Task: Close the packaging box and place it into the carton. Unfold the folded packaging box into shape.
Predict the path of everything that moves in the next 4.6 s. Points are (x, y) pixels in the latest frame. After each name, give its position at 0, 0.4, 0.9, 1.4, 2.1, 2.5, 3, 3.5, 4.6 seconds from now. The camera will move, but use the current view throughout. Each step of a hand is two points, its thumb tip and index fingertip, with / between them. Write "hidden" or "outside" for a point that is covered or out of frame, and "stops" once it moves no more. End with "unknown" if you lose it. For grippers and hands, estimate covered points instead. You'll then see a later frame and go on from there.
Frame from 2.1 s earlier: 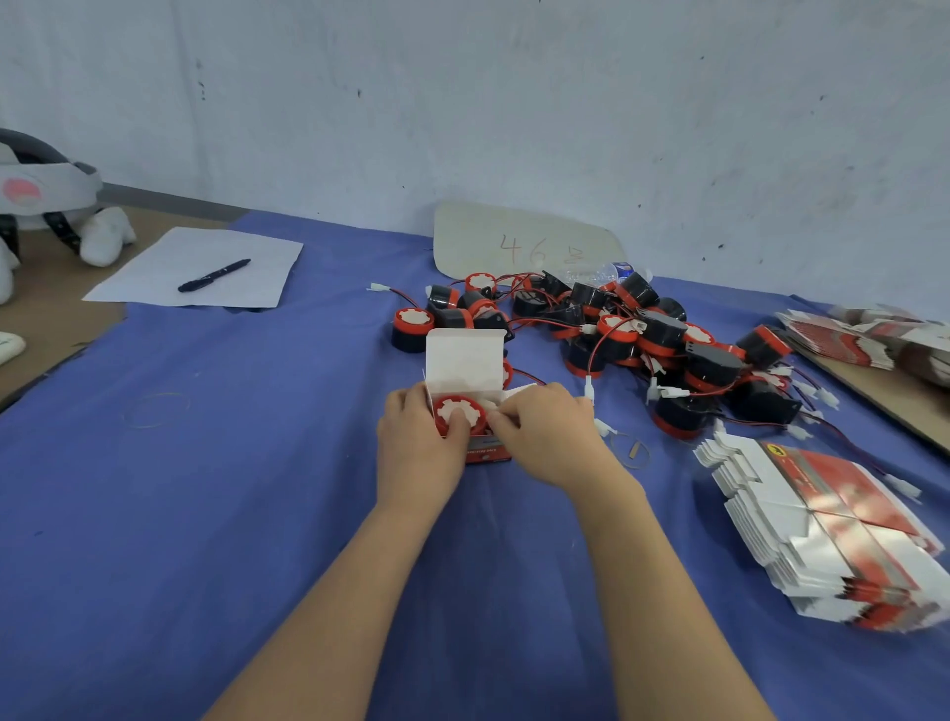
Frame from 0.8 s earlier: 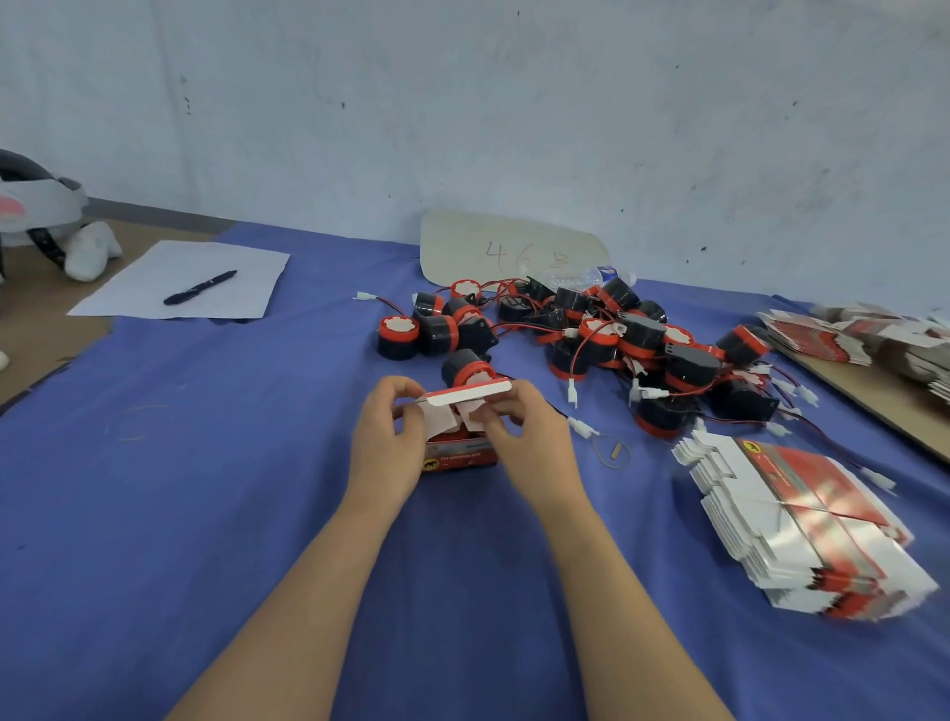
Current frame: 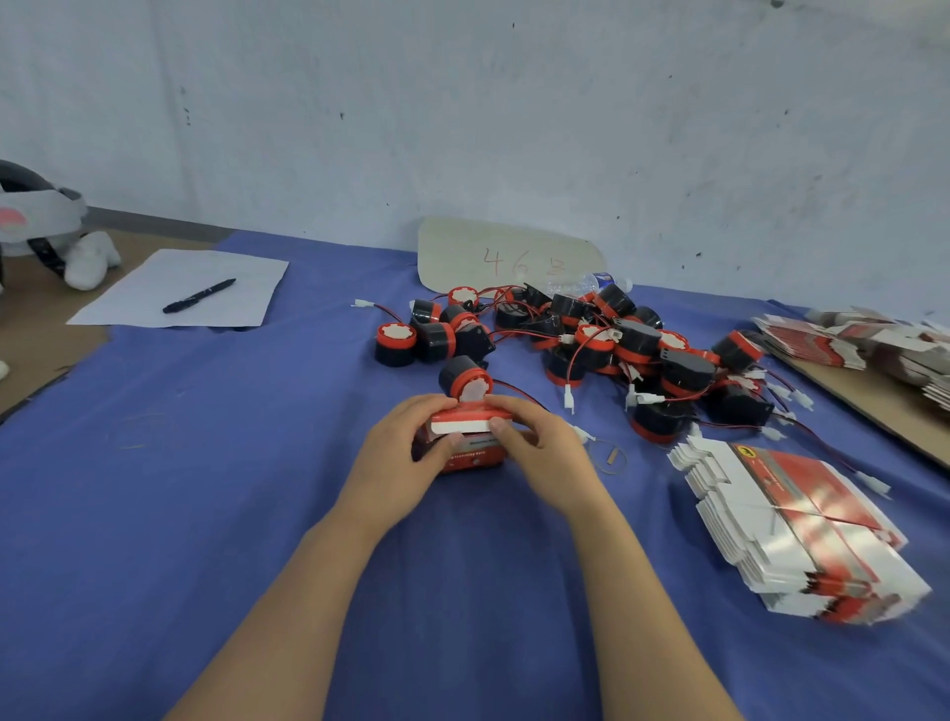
red and white packaging box: (468, 437) (458, 436) (460, 431) (487, 395) hidden hidden hidden hidden hidden
red and white packaging box: (809, 513) (809, 513) (809, 513) (809, 513) (809, 513) (809, 513) (801, 489) (797, 490) (451, 346)
left hand: (454, 431)/(461, 397) (438, 419)/(462, 405) (441, 429)/(422, 402) (462, 388)/(448, 355) unknown
right hand: (491, 419)/(480, 396) (484, 424)/(469, 418) (491, 431)/(468, 420) (512, 397)/(521, 368) unknown

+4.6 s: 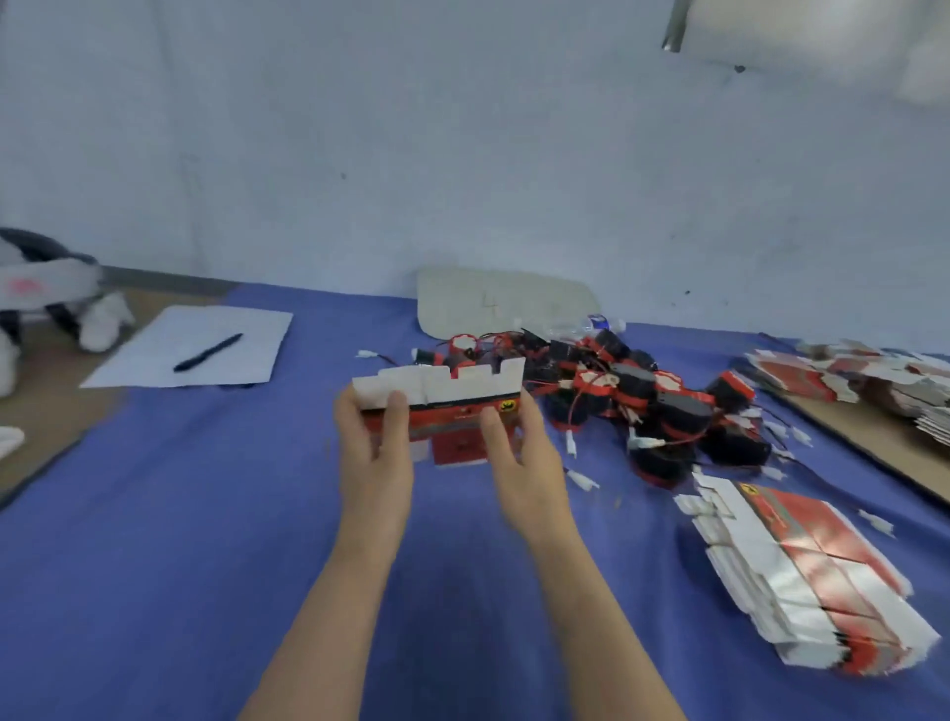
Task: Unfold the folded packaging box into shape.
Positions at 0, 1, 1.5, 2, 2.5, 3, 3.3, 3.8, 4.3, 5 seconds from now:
red and white packaging box: (442, 407) (445, 445) (447, 461) (472, 471) (449, 471) (458, 475) (447, 470) (449, 474) (458, 484) (454, 513)
left hand: (399, 393)/(392, 386) (397, 448)/(411, 393) (394, 427)/(402, 393) (444, 451)/(431, 411) (414, 467)/(444, 443) (428, 463)/(425, 441) (419, 453)/(427, 424) (401, 440)/(430, 418) (416, 445)/(441, 425) (393, 432)/(447, 440)
right hand: (481, 412)/(487, 378) (472, 429)/(474, 411) (462, 439)/(459, 408) (487, 467)/(481, 429) (461, 437)/(449, 409) (472, 470)/(461, 432) (464, 459)/(453, 437) (440, 468)/(449, 422) (455, 452)/(449, 450) (439, 502)/(437, 456)

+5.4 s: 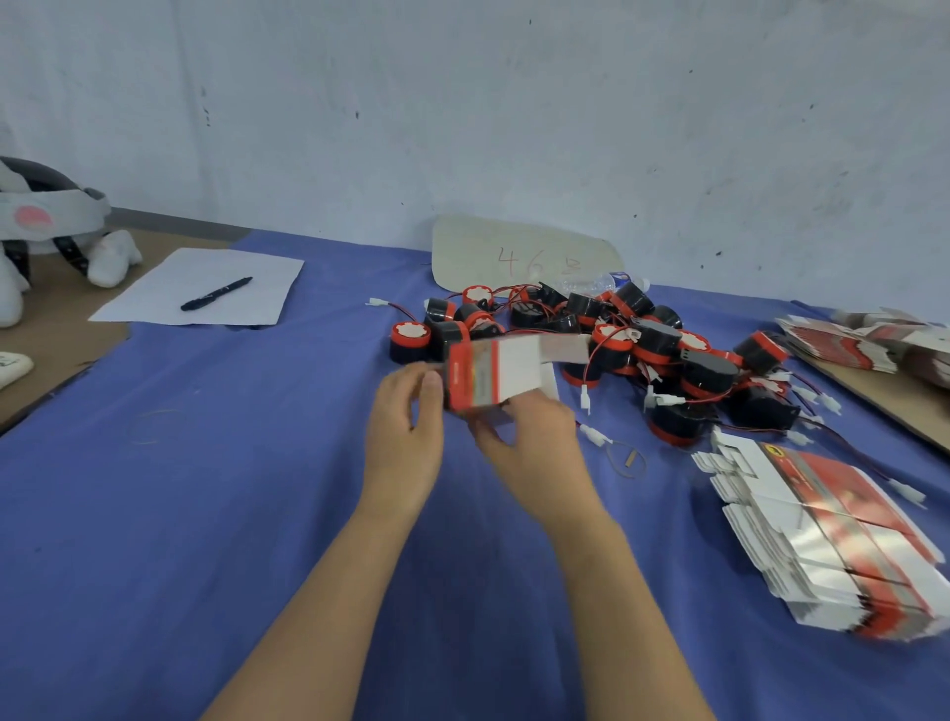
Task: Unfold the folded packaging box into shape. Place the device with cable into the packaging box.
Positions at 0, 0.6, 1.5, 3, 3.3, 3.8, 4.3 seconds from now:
red and white packaging box: (497, 372) (453, 398) (452, 426) (459, 406) (461, 415) stops
left hand: (432, 372)/(449, 369) (415, 387)/(405, 374) (380, 393)/(388, 374) (403, 359)/(452, 362) (412, 353)/(475, 360) (420, 355)/(474, 359) (428, 360)/(464, 372)
right hand: (473, 417)/(468, 406) (438, 450)/(435, 457) (507, 406)/(502, 445) (509, 370)/(470, 417) (498, 416)/(491, 438) (493, 409)/(487, 435) (538, 367)/(504, 416)

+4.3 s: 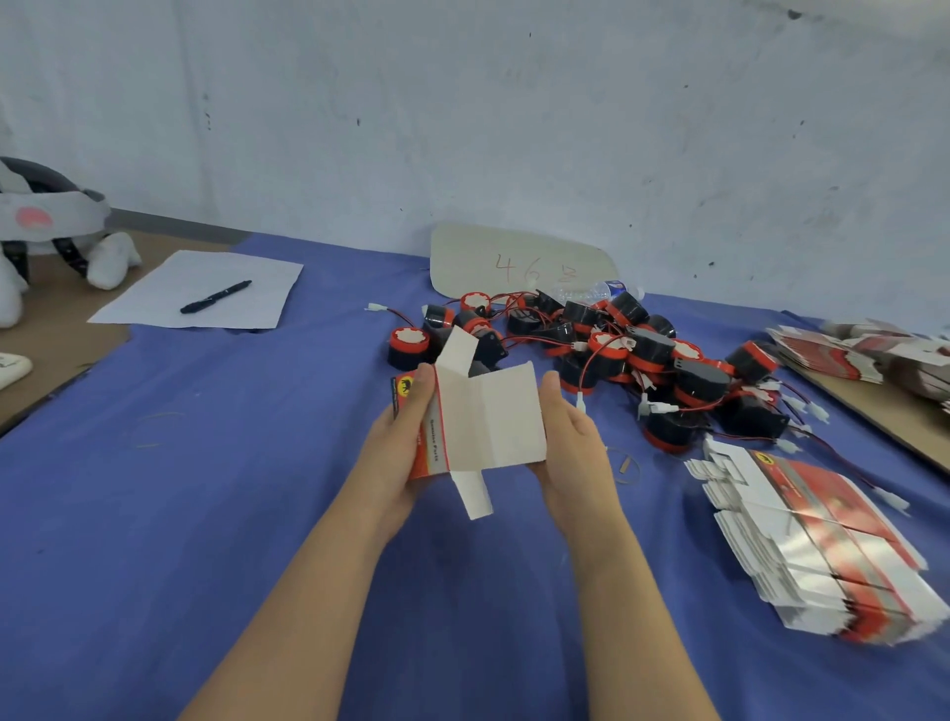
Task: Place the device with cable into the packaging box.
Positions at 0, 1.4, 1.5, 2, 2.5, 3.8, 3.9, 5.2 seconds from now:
red and white packaging box: (463, 422) (487, 430) (482, 438) (464, 416) (478, 434) stops
round black and red device with cable: (479, 370) (540, 323) (506, 383) (454, 431) (461, 434) stops
left hand: (432, 368)/(465, 379) (507, 465)/(468, 434) (497, 464)/(461, 440) (471, 434)/(482, 426) (463, 424)/(448, 419) stops
right hand: (538, 375)/(504, 422) (523, 335)/(551, 299) (483, 387)/(509, 351) (469, 410)/(456, 428) (555, 364)/(562, 367) (526, 418)/(523, 403) (540, 422)/(539, 391) (498, 420)/(503, 377)

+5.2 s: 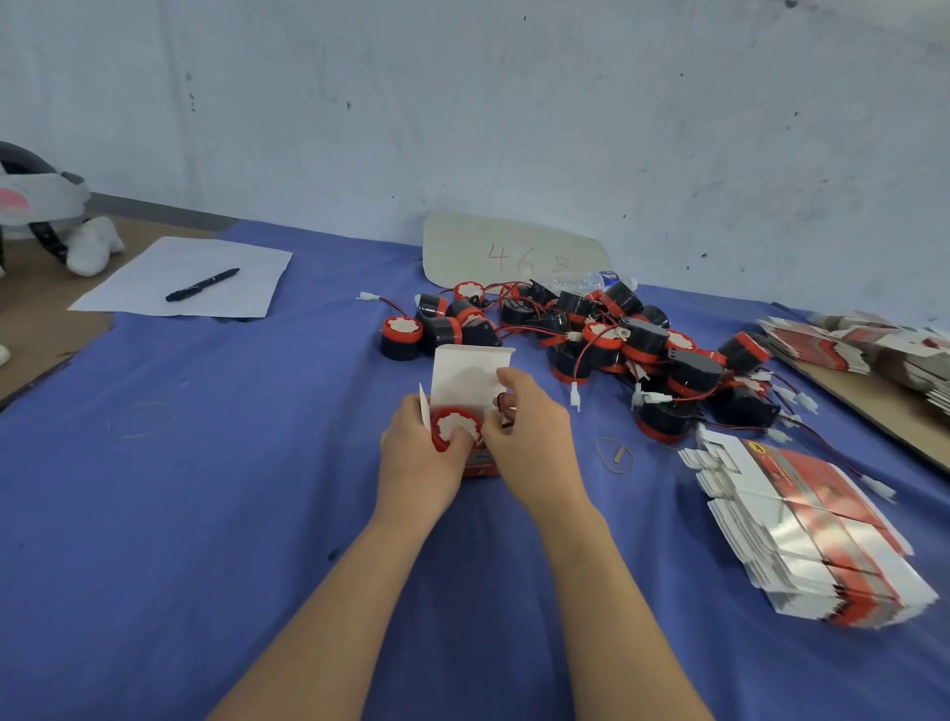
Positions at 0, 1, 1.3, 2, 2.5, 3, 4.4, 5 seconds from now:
right hand: (493, 410)/(498, 366) (488, 416)/(501, 399) (499, 413)/(505, 395) (511, 414)/(487, 387) (505, 417)/(479, 420) (519, 431)/(504, 444) (515, 414)/(493, 391) (476, 414)/(505, 451)

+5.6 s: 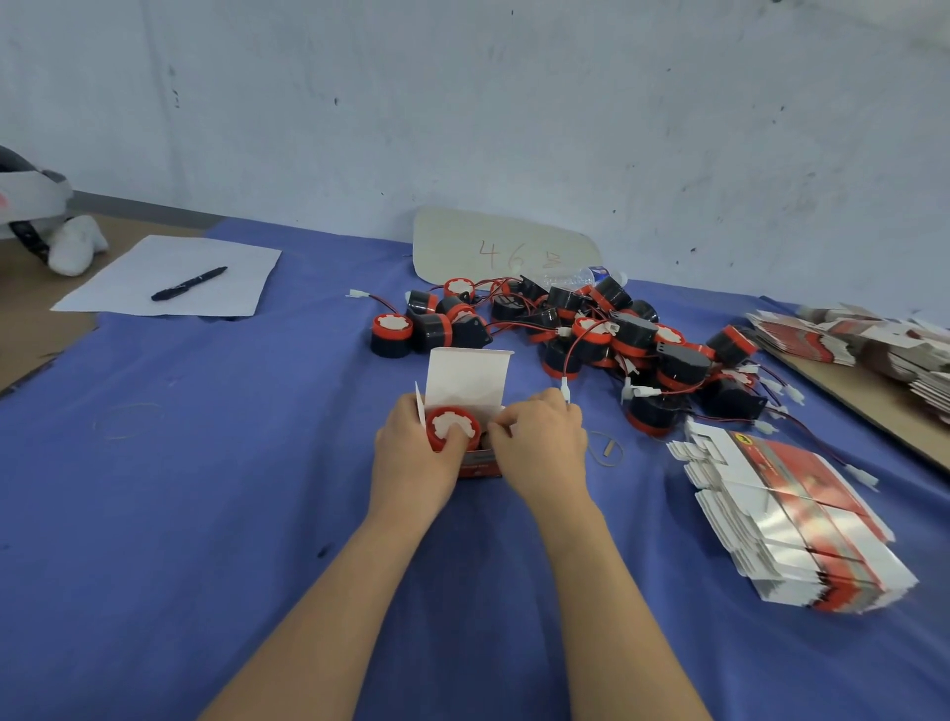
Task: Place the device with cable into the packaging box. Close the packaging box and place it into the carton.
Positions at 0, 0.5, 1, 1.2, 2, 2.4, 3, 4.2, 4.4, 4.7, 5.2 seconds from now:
red and white packaging box: (463, 422) (466, 421) (468, 421) (465, 421) (477, 422) (481, 431) (485, 444) (481, 441) (473, 438) (467, 431) (611, 358)
round black and red device with cable: (453, 428) (457, 428) (458, 428) (456, 428) (465, 430) (471, 434) hidden hidden hidden hidden hidden
left hand: (457, 420)/(436, 404) (464, 419)/(439, 404) (460, 420)/(430, 405) (461, 419)/(429, 397) (478, 421)/(444, 383) (454, 420)/(448, 383) (443, 405)/(464, 421) (455, 412)/(476, 392) (443, 421)/(418, 390) (461, 420)/(438, 402) (589, 342)/(574, 299)
right hand: (503, 413)/(494, 425) (507, 409)/(499, 411) (512, 408)/(503, 404) (485, 399)/(482, 407) (507, 415)/(501, 419) (515, 422)/(534, 410) (498, 425)/(514, 393) (504, 409)/(481, 404) (499, 413)/(494, 401) (492, 420)/(477, 411) (655, 367)/(685, 325)

